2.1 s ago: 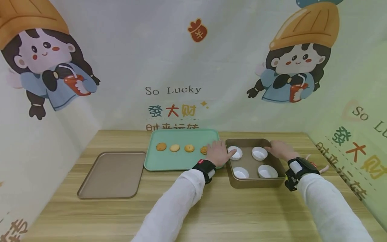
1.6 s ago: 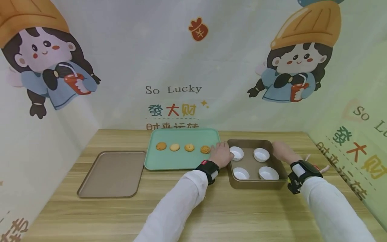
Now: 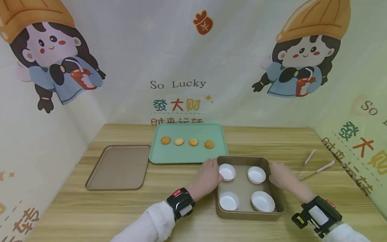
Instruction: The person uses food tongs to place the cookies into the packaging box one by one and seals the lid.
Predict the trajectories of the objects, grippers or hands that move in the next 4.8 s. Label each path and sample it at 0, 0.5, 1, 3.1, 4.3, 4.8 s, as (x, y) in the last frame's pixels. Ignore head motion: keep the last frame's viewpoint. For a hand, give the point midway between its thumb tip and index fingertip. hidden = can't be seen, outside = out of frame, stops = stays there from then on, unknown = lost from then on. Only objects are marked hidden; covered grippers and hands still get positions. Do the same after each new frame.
square brown tin box with paper cups: (248, 188) (225, 189) (211, 188) stops
pink-tipped food tongs: (312, 167) (312, 167) (312, 167) (292, 156) (213, 143) (212, 143)
left hand: (210, 167) (192, 164) (180, 164) (179, 172) stops
right hand: (260, 169) (242, 169) (229, 167) (283, 162) (221, 147) (220, 148)

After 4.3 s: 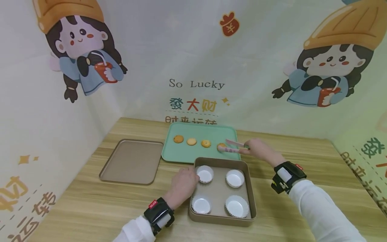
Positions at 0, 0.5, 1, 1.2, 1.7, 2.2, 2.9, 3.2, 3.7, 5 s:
pink-tipped food tongs: (236, 147) (235, 148) (234, 148) (235, 147) (238, 149) (232, 170) (223, 174) (223, 174) (221, 174) (218, 142)
golden swirl cookie: (222, 147) (222, 146) (222, 146) (222, 145) (221, 144) (213, 165) (206, 172) (205, 173) stops
right hand: (235, 151) (234, 151) (234, 152) (234, 151) (239, 155) (234, 171) (224, 175) (224, 175) (223, 174) (216, 144)

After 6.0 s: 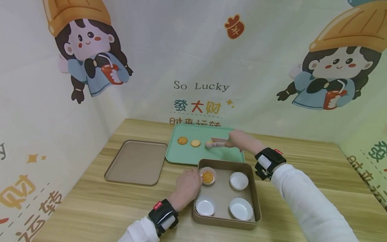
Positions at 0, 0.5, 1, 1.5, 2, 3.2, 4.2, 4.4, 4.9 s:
pink-tipped food tongs: (222, 143) (227, 145) (227, 146) (228, 146) (238, 145) (257, 179) (247, 155) (233, 146) (214, 141)
yellow swirl cookie: (209, 143) (213, 145) (214, 147) (214, 147) (221, 144) (239, 179) stops
right hand: (221, 146) (226, 148) (226, 148) (227, 148) (239, 148) (258, 178) (245, 158) (230, 151) (213, 144)

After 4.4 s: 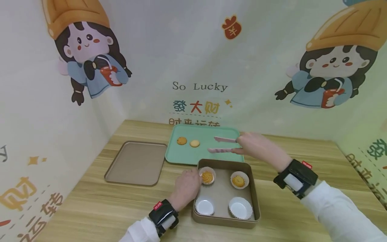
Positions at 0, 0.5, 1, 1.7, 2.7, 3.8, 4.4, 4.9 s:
pink-tipped food tongs: (231, 145) (213, 141) (207, 141) (205, 142) (225, 140) (229, 198) (225, 203) (231, 187)
pale round cookie: (195, 143) (195, 143) (195, 143) (194, 143) (207, 139) (206, 199) (204, 205) (204, 207)
right hand: (228, 150) (212, 143) (204, 142) (202, 142) (224, 144) (231, 195) (228, 198) (232, 184)

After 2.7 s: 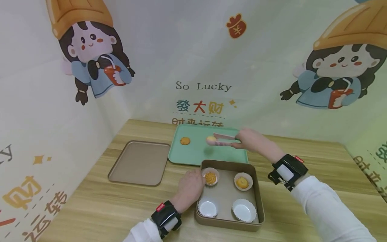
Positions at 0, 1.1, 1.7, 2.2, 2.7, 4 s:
pink-tipped food tongs: (229, 141) (233, 200) (229, 205) (235, 188) (224, 148) (195, 142)
pale round cookie: (211, 140) (209, 201) (207, 206) stops
right hand: (228, 145) (235, 197) (232, 200) (236, 186) (223, 152) (194, 144)

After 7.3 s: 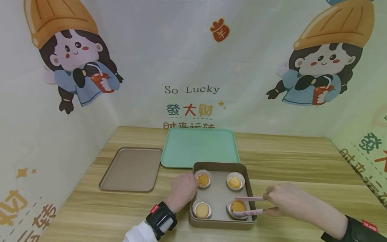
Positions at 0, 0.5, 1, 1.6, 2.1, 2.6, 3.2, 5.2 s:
pink-tipped food tongs: (256, 206) (257, 199) (279, 158) (281, 157) (279, 164) (280, 165) stops
square brown tin lid: (132, 169) (132, 169) (132, 169) (132, 169) (132, 169) (132, 169) (132, 169) (141, 147)
left hand: (189, 178) (189, 178) (189, 178) (189, 178) (189, 178) (189, 177) (188, 175) (114, 164)
right hand: (258, 202) (258, 194) (276, 164) (274, 161) (268, 156) unknown

